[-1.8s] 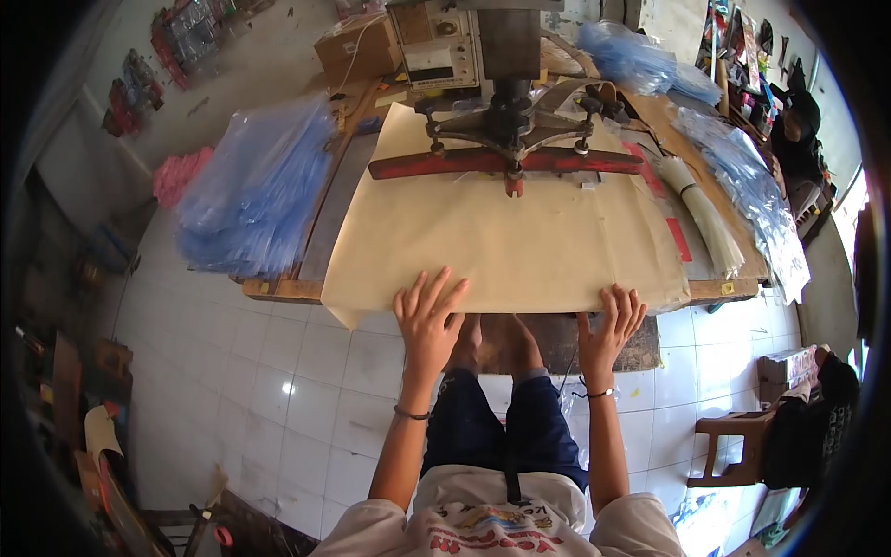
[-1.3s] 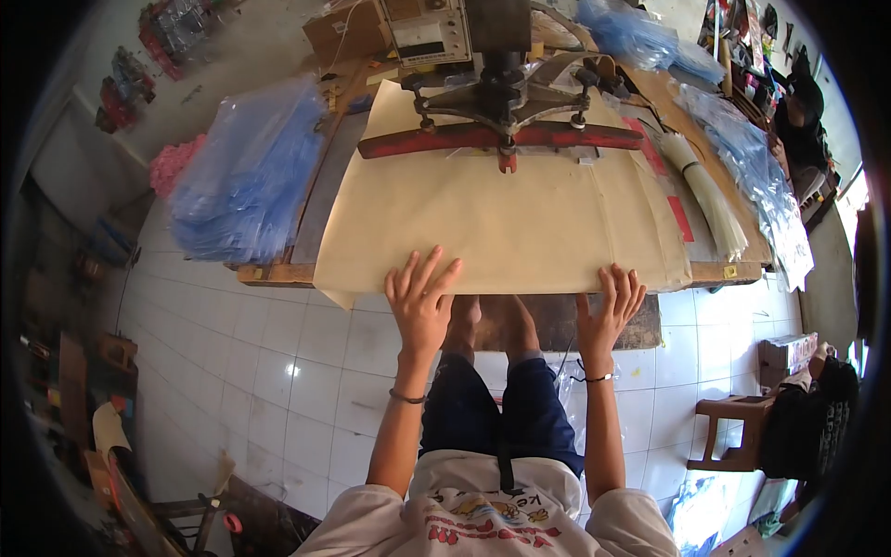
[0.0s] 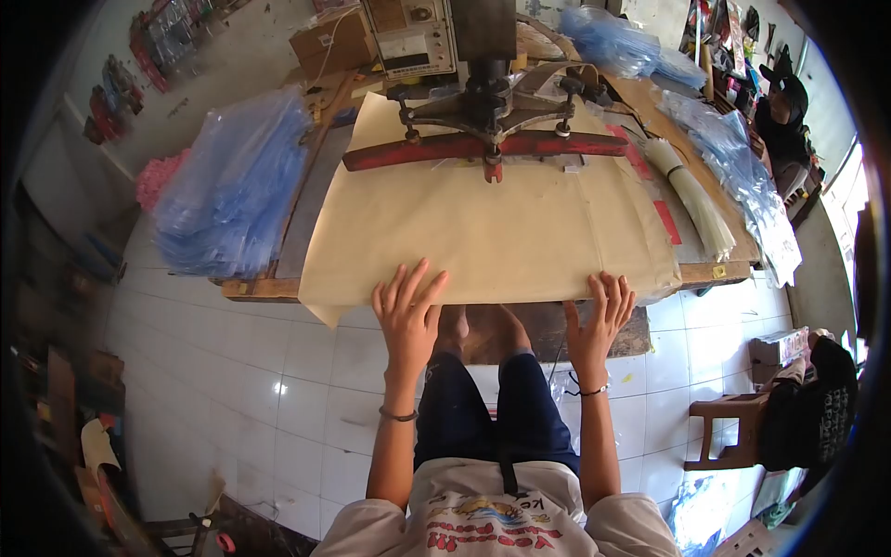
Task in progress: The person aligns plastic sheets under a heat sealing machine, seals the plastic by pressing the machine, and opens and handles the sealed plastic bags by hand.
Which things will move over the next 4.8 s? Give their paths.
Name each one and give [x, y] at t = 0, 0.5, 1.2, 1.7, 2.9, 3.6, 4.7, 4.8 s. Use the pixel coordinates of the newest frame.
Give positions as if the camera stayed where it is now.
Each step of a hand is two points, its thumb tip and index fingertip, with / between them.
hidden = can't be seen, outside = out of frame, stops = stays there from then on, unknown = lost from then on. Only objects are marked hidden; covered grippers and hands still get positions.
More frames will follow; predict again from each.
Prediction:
thin translucent plastic handle strip: hidden hidden [707, 186] [517, 277] [507, 214] [503, 196] stops
left hand: [435, 302]/[443, 275] [436, 301]/[443, 275] [437, 303]/[444, 282] [500, 257]/[501, 226] [456, 197]/[468, 191] [463, 180]/[465, 177] stops
right hand: [570, 300]/[591, 277] [665, 262]/[665, 248] [737, 215]/[737, 213] [555, 224]/[552, 216] [544, 194]/[542, 187] stops

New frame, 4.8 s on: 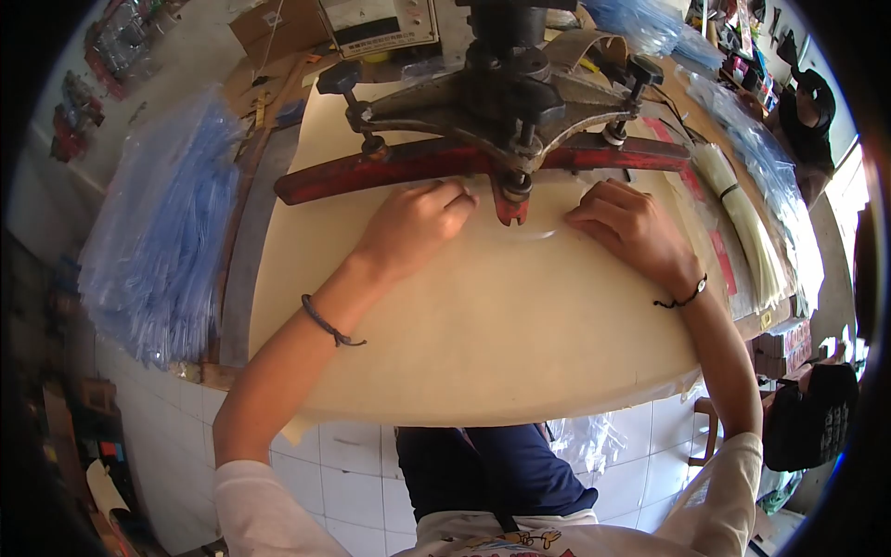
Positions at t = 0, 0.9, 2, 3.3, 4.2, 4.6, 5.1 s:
thin translucent plastic handle strip: [521, 238] [528, 232] [537, 217] [539, 210] [543, 208] stops
left hand: [455, 211]/[463, 202] [458, 206]/[467, 189] [444, 216]/[463, 184] stops
right hand: [583, 228]/[579, 219] [593, 229]/[587, 221] [597, 212]/[596, 199] [594, 202]/[588, 191] stops

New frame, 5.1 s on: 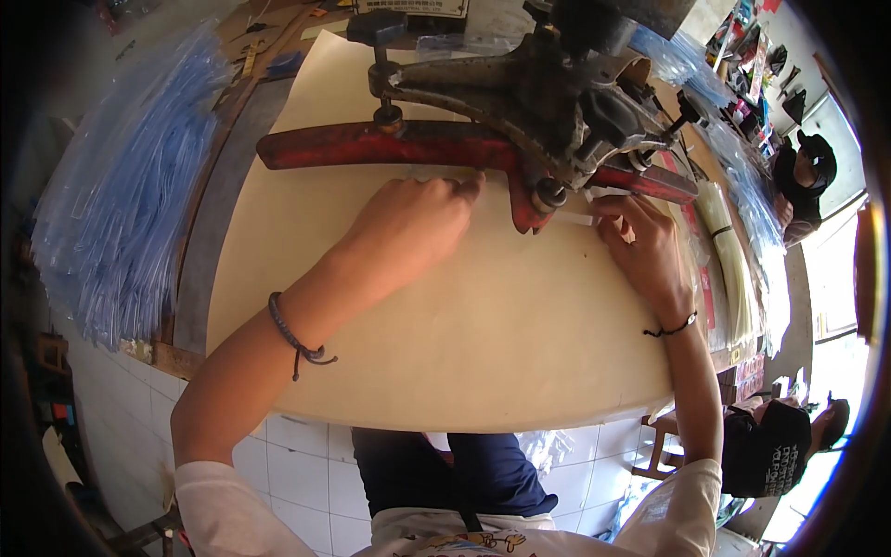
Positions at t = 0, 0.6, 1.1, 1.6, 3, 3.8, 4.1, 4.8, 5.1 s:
left hand: [448, 215]/[467, 176] [453, 232]/[478, 193] [499, 314]/[484, 312] [577, 447]/[560, 444] [531, 449]/[533, 428] [528, 442]/[522, 429] [534, 440]/[529, 428] stops
right hand: [606, 221]/[602, 206] [611, 230]/[607, 223] [586, 323]/[583, 305] [522, 353]/[517, 340] [525, 364]/[515, 357] stops

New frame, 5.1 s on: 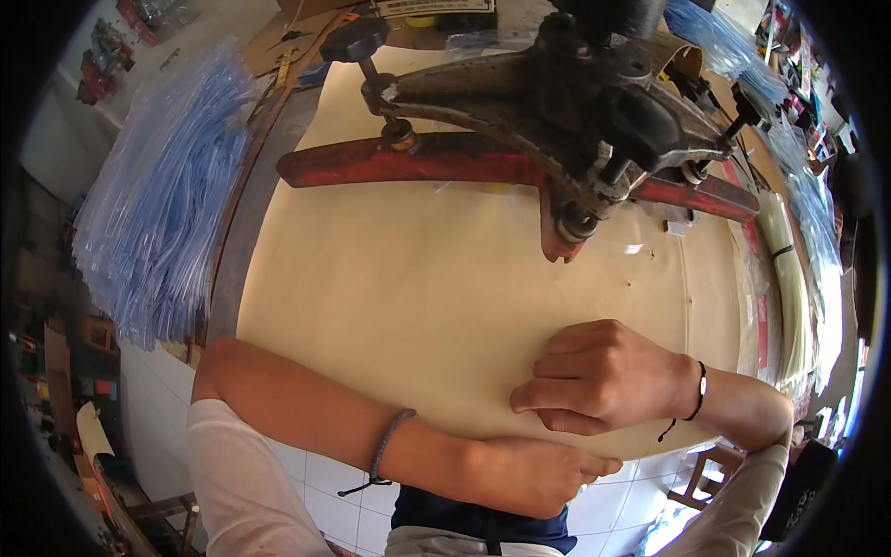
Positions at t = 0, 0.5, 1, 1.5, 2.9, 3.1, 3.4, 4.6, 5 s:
left hand: [552, 478]/[552, 461] [544, 479]/[544, 465] [543, 476]/[538, 463] [552, 478]/[555, 465] [555, 480]/[548, 471] [548, 479]/[543, 467] [545, 479]/[538, 469] [550, 483]/[540, 473] [592, 510]/[590, 500]
right hand: [541, 407]/[526, 403] [541, 406]/[528, 402] [540, 405]/[525, 403] [540, 407]/[522, 404] [544, 409]/[525, 404] [544, 409]/[526, 404] [540, 409]/[521, 406] [545, 408]/[535, 406] [577, 373]/[560, 359]

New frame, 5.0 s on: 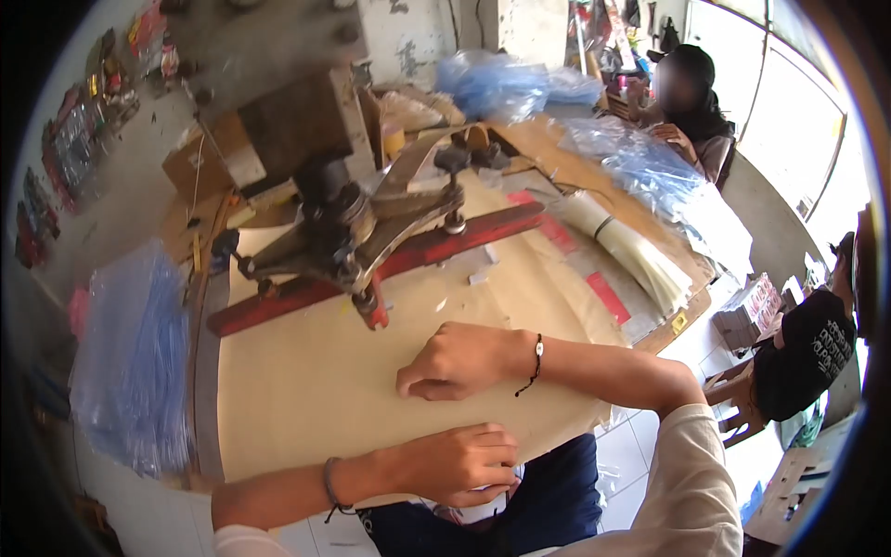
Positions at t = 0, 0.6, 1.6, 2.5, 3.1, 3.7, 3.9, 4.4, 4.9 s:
thin translucent plastic handle strip: [422, 312] [422, 312] [422, 312] [422, 312] [422, 312] [422, 312] [422, 312] [422, 312] [403, 320]
clear plastic bag: [373, 246] [373, 246] [373, 246] [373, 246] [373, 246] [373, 246] [373, 246] [373, 246] [358, 260]
left hand: [505, 486]/[496, 478] [442, 423]/[418, 404] [352, 347]/[324, 325] [351, 347]/[343, 303] [352, 344]/[344, 317] [350, 343]/[344, 301] [350, 342]/[344, 302] [354, 340]/[346, 302] [358, 331]/[345, 300]
right hand: [420, 394]/[408, 391] [456, 383]/[431, 363] [462, 309]/[448, 268] [456, 310]/[441, 265] [455, 308]/[445, 273] [451, 305]/[439, 279] stops

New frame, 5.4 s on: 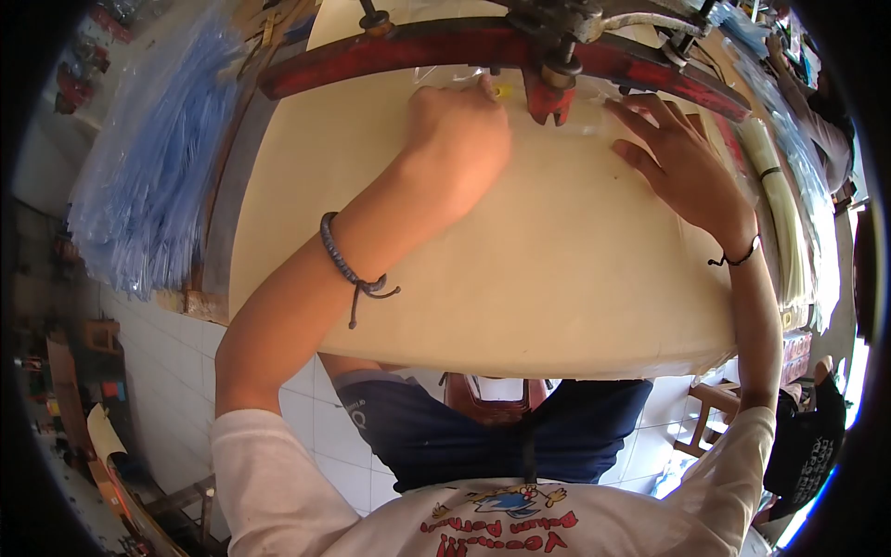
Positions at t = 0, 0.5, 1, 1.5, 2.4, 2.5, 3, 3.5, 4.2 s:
thin translucent plastic handle strip: [560, 135] [545, 132] [520, 125] [494, 104] [444, 123] [443, 124] [446, 123] [430, 128] [425, 159]
clear plastic bag: [518, 47] [511, 46] [499, 36] [473, 33] [430, 31] [427, 31] [420, 24] [399, 23] [369, 41]
left hand: [485, 126]/[482, 78] [447, 113]/[449, 65] [421, 134]/[433, 67] [418, 116]/[412, 69] [381, 143]/[368, 102] [381, 153]/[369, 100] [384, 160]/[370, 122] [363, 174]/[370, 163] [374, 212]/[382, 218]
right hand: [622, 147]/[616, 108] [592, 144]/[596, 97] [564, 132]/[573, 90] [534, 129]/[558, 82] [486, 132]/[511, 99] [488, 127]/[518, 90] [485, 125]/[513, 81] [486, 130]/[487, 80] [489, 135]/[476, 89]

